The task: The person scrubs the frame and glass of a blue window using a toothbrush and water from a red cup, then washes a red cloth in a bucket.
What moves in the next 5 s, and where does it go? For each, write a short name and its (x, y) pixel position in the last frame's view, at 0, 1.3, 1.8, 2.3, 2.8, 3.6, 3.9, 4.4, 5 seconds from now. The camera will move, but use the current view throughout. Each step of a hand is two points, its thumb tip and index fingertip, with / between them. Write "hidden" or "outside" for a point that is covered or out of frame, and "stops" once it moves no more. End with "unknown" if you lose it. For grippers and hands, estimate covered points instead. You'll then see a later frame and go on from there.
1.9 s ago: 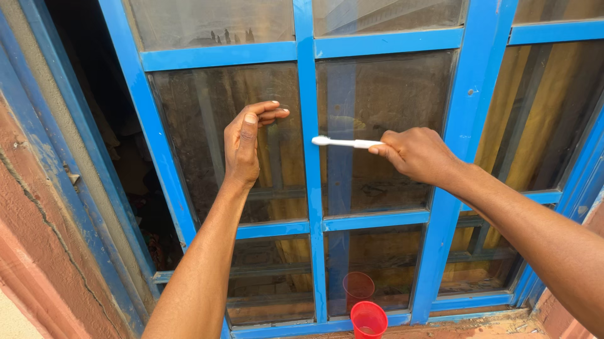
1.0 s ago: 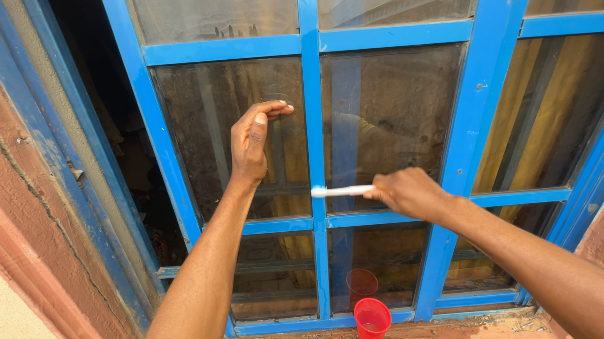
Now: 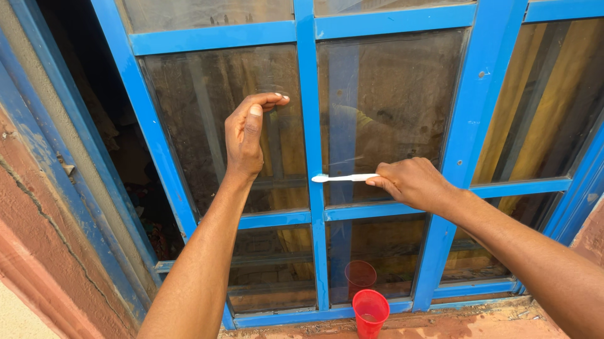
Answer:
white toothbrush: (356, 177) (413, 307) (403, 329) (395, 332) (396, 322) (369, 253) (393, 252) (356, 262) (398, 249)
left hand: (256, 107)/(281, 101) (360, 309)/(367, 304) (383, 338)/(383, 329) outside/(383, 338) outside (326, 249)/(328, 227) (328, 243)/(332, 241) (327, 242)/(330, 251) (326, 241)/(330, 250)
right hand: (370, 182)/(387, 184) (435, 317)/(435, 309) (413, 334)/(408, 329) (404, 328)/(407, 335) (409, 323)/(401, 320) (372, 282)/(372, 268) (379, 276)/(376, 267) (348, 272)/(346, 288) (384, 259)/(376, 272)

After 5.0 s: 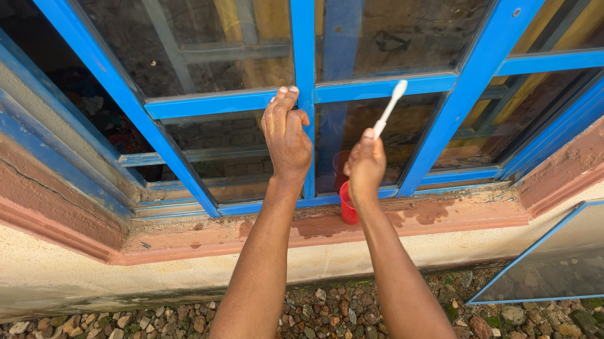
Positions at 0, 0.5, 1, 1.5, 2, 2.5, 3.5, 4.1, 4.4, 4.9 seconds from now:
white toothbrush: (382, 121) (337, 129) (351, 136) (421, 124) (433, 119) (399, 121) (349, 164) (352, 195) (352, 194) (373, 164)
left hand: (301, 111)/(306, 122) (300, 109)/(306, 122) (297, 109)/(304, 121) (285, 107)/(297, 115) (285, 107)/(295, 115) (287, 109)/(298, 118) (286, 109)/(296, 117) (287, 109)/(296, 116) (286, 108)/(294, 115) (363, 174)/(371, 189)
right hand: (365, 132)/(355, 146) (342, 140)/(342, 154) (350, 145)/(350, 160) (408, 136)/(401, 151) (426, 129)/(417, 146) (399, 134)/(398, 150) (362, 166)/(373, 184) (361, 187)/(357, 189) (361, 187)/(359, 191) (389, 171)/(389, 168)

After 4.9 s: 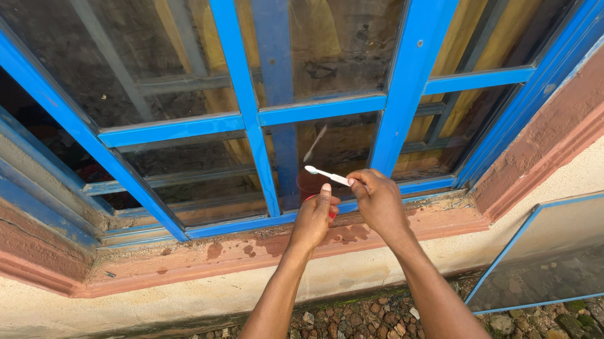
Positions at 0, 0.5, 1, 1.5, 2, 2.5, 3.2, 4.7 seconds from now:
white toothbrush: (335, 178) (324, 211) (300, 174) (275, 74) outside outside outside outside
left hand: (326, 188)/(337, 202) (325, 210)/(338, 216) (294, 189)/(301, 184) (267, 91)/(264, 77) outside outside outside outside
right hand: (350, 183)/(350, 180) (352, 200)/(355, 197) (458, 102)/(418, 104) outside outside outside outside outside

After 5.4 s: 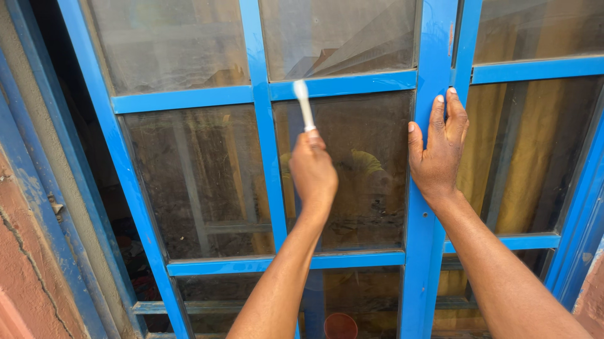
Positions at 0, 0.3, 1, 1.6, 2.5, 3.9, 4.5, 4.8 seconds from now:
white toothbrush: (309, 123) (413, 112) (355, 118) (331, 144) (335, 128) (404, 126) (373, 99) (385, 100)
left hand: (313, 131)/(322, 149) (411, 120)/(407, 136) (358, 130)/(362, 140) (328, 156)/(327, 164) (331, 140)/(339, 152) (401, 123)/(379, 131) (374, 103)/(342, 120) (388, 115)/(353, 130)
right hand: (411, 126)/(437, 96) (410, 128)/(436, 99) (411, 126)/(440, 97) (417, 130)/(439, 102) (416, 130)/(437, 103) (418, 170)/(415, 157) (418, 195)/(415, 174) (425, 194)/(415, 176)

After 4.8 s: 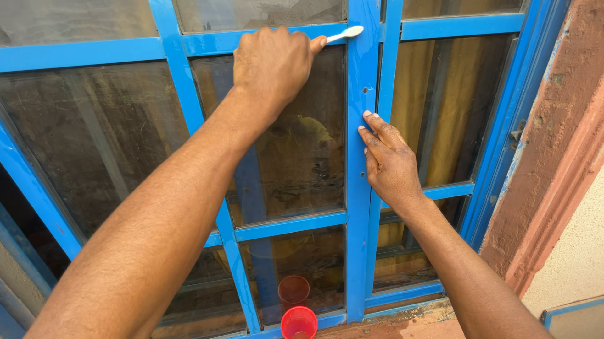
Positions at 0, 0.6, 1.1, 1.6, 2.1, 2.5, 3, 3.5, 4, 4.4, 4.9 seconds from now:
white toothbrush: (327, 40) (332, 117) (287, 238) (284, 309) (299, 318) (302, 316) (306, 314) (311, 311) (289, 297) (294, 243) (333, 99)
left hand: (331, 58)/(293, 76) (329, 117)/(290, 128) (285, 240)/(267, 237) (277, 315)/(270, 314) (286, 321)/(286, 321) (307, 301)/(306, 301) (310, 316)/(306, 309) (305, 312)/(296, 305) (290, 298)/(279, 299) (291, 246)/(280, 243) (321, 104)/(315, 97)
right hand: (368, 146)/(358, 128) (366, 147)/(358, 132) (351, 167)/(347, 161) (375, 278)/(350, 276) outside outside/(340, 338) outside/(344, 338) (358, 337)/(339, 338) (369, 291)/(346, 291) (414, 225)/(372, 218) (442, 117)/(389, 117)

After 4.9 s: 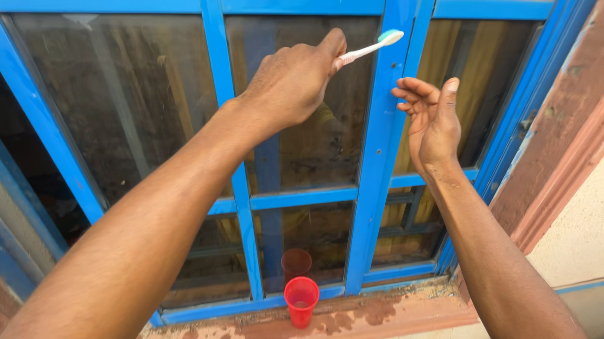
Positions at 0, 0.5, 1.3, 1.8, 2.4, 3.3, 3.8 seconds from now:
white toothbrush: (351, 56) (368, 45) (364, 71) (350, 93) (379, 100) (348, 145) (348, 151)
left hand: (339, 60)/(333, 54) (362, 39)/(345, 37) (353, 67)/(344, 66) (340, 85)/(332, 82) (370, 100)/(357, 99) (344, 143)/(334, 139) (344, 151)/(331, 147)
right hand: (462, 81)/(406, 81) outside/(432, 3) (483, 18)/(428, 35) (491, 24)/(440, 45) (499, 31)/(446, 50) (460, 42)/(417, 54) (468, 45)/(425, 63)

